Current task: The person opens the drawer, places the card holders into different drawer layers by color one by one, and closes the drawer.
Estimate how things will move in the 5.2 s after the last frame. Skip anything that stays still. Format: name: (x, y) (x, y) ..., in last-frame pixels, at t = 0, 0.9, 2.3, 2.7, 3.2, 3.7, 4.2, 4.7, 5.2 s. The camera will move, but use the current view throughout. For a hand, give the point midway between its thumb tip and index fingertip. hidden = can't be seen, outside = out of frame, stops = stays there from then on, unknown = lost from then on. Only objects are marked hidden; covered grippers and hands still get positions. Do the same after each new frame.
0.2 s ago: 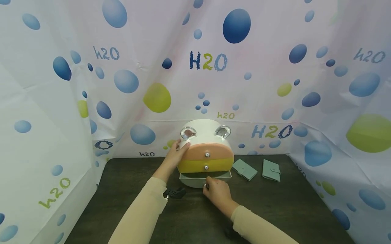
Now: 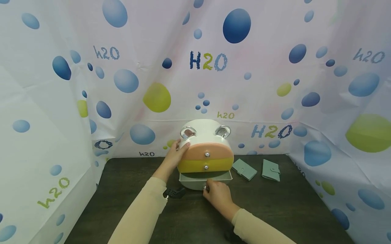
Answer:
pale green drawer with silver knob: (205, 180) (207, 186) stops
right hand: (206, 190) (206, 203) (206, 208) (206, 209) (210, 210) (218, 196) (234, 180) (245, 166) (249, 163)

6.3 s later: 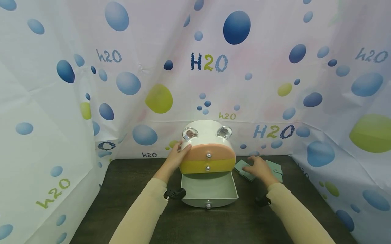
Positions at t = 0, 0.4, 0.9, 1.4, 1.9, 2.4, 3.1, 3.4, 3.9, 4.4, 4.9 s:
mint green card holder: (246, 170) (246, 170) (244, 167) (243, 168) (243, 169) (244, 170) (247, 163) (248, 159) (248, 153) (248, 151) (243, 152)
right hand: (246, 164) (245, 165) (245, 167) (246, 171) (246, 173) (247, 173) (251, 167) (251, 166) (252, 158) (250, 154) (244, 155)

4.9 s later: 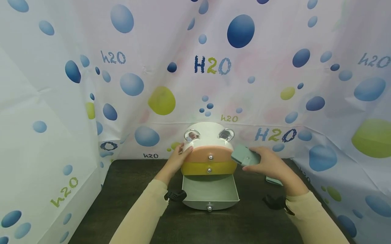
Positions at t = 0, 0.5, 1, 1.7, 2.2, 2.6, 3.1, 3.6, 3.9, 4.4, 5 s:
mint green card holder: (246, 157) (237, 161) (230, 167) (222, 174) (217, 178) (216, 179) (215, 179) (214, 194) stops
right hand: (246, 159) (238, 163) (231, 169) (220, 177) (217, 180) (215, 181) (215, 182) (216, 179) (216, 178) (218, 178) (221, 176)

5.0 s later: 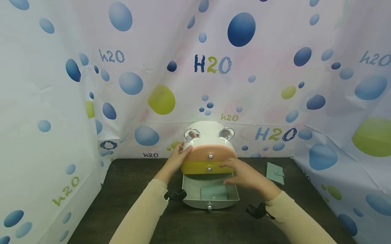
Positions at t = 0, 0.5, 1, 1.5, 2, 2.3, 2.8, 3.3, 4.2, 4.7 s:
right hand: (221, 175) (229, 172) (238, 166) (249, 159) (260, 153) (264, 152) (271, 154) (274, 158) (277, 170) (276, 173)

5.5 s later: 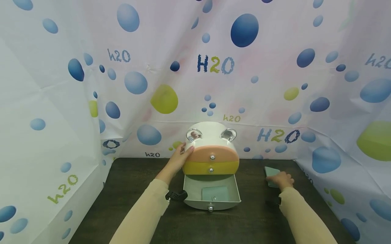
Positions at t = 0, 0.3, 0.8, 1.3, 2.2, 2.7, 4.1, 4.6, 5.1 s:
mint green card holder: (272, 176) (270, 176) (267, 177) (265, 178) (261, 175) (260, 172) (254, 169) (248, 172) (239, 176)
right hand: (276, 178) (274, 179) (271, 180) (269, 180) (265, 176) (264, 173) (256, 170) (249, 172) (241, 176)

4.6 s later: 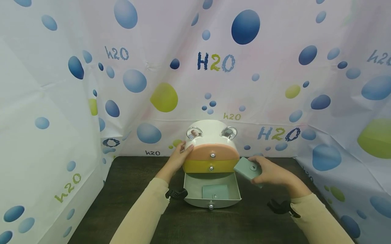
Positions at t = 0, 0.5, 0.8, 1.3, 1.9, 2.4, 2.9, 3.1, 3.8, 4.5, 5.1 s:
mint green card holder: (248, 170) (240, 174) (235, 176) (227, 179) (221, 182) (216, 188) (213, 191) stops
right hand: (250, 171) (242, 175) (237, 177) (230, 180) (224, 183) (219, 183) (220, 184) (221, 184) (221, 184) (221, 187) (216, 190)

